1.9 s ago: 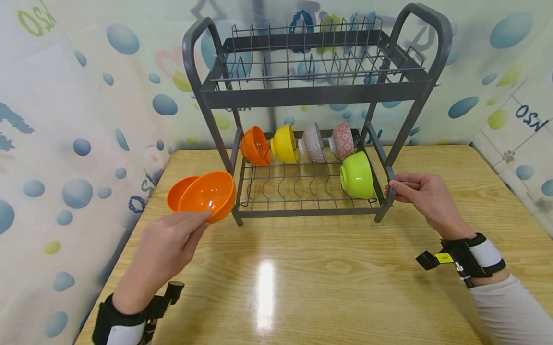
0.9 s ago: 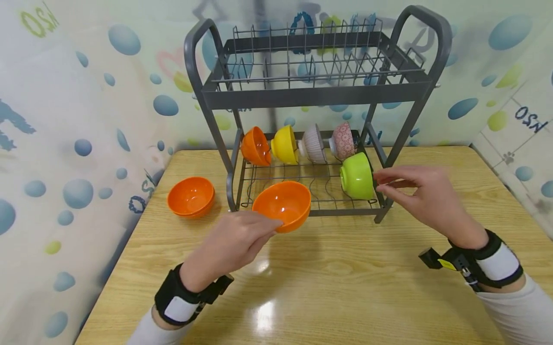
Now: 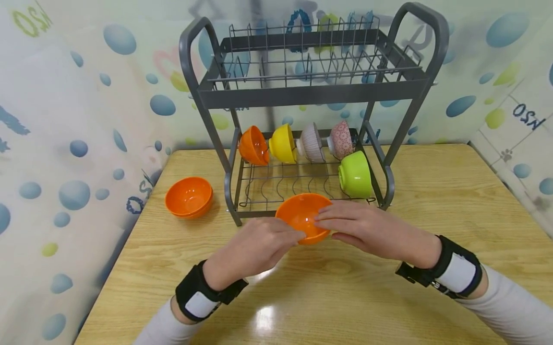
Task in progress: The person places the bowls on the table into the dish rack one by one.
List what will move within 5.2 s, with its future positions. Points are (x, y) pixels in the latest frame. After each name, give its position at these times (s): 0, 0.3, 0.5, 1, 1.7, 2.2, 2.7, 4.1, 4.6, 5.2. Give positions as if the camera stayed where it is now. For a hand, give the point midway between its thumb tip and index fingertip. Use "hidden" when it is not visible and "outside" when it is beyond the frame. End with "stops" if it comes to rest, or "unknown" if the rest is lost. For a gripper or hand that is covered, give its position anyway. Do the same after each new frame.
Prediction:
orange plastic bowl: (305, 218) (305, 216) (305, 212) (310, 194) (309, 178) (313, 162) (313, 170) (316, 176) stops
left hand: (298, 242) (296, 241) (292, 231) (223, 179) (227, 182) (229, 186) stops
right hand: (320, 234) (322, 231) (321, 227) (330, 212) (328, 184) (324, 170) (321, 172) (317, 173) stops

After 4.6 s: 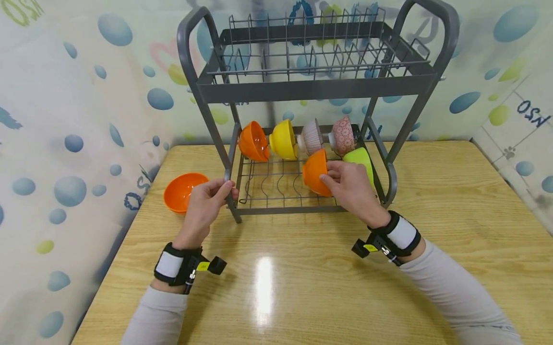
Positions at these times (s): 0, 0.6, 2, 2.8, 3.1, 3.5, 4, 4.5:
orange plastic bowl: (181, 191) (181, 191) (181, 191) (193, 189) (190, 190) (189, 190) (189, 190) (191, 194)
left hand: (229, 185) (229, 185) (228, 185) (195, 192) (192, 201) (195, 206) stops
right hand: (315, 170) (316, 173) (384, 176) stops

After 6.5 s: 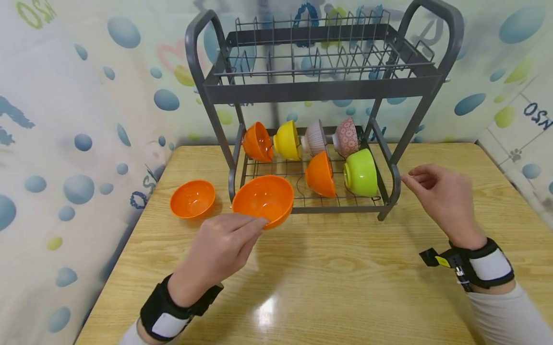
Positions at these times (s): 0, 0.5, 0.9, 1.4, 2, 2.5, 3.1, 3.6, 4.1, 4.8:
orange plastic bowl: (264, 201) (288, 212) (293, 216) (294, 215) (293, 209) (284, 200) (278, 167) (280, 154) (281, 165) (284, 175)
left hand: (261, 229) (280, 239) (285, 242) (287, 240) (222, 177) (225, 176) (230, 181) stops
right hand: (397, 178) (331, 212) (313, 229) (315, 230) (313, 224) (304, 212) (298, 172) (292, 154) (289, 160) (289, 169)

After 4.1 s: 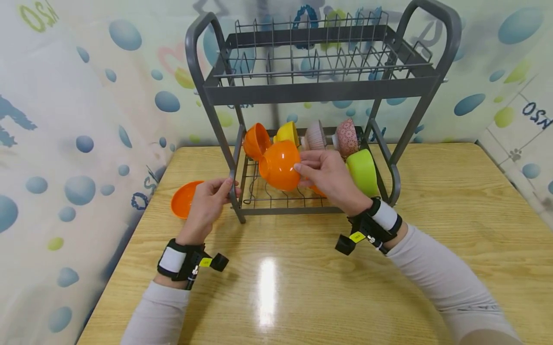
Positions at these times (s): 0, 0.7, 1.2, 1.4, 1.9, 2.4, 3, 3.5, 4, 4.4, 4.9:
orange plastic bowl: (281, 166) (284, 175) stops
right hand: (289, 161) (289, 169) (286, 172) (283, 172) (280, 173) (280, 174) (278, 175) (291, 167) (353, 152) (392, 162) (389, 173)

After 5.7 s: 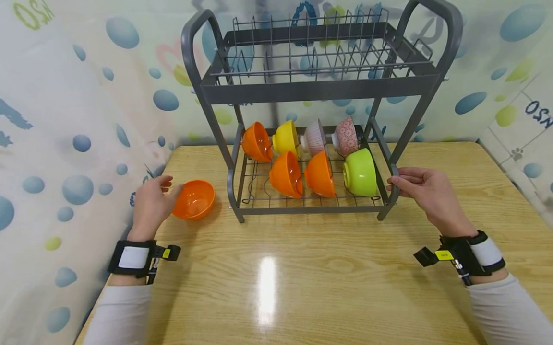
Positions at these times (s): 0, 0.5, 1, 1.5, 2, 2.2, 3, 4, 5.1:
orange plastic bowl: (194, 199) (193, 200) (192, 199) (188, 198) (185, 197) (186, 200) (211, 216) (237, 232) (231, 208)
left hand: (172, 183) (174, 197) (171, 204) (167, 202) (164, 198) (166, 199) (194, 209) (220, 223) (201, 129)
right hand: (390, 175) (389, 175) (389, 176) (389, 176) (389, 176) (390, 176) (297, 211) (247, 254) (245, 221)

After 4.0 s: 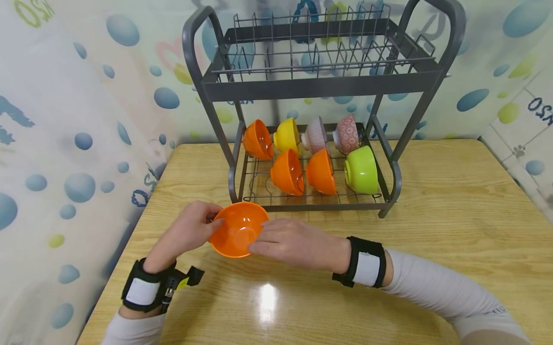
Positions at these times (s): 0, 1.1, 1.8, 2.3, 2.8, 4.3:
orange plastic bowl: (239, 229) (236, 204) (246, 172) (250, 165) (254, 170) (250, 175)
left hand: (221, 221) (202, 127) (212, 114) stops
right hand: (248, 251) (247, 219) (253, 173) (255, 156) (258, 156) (245, 167)

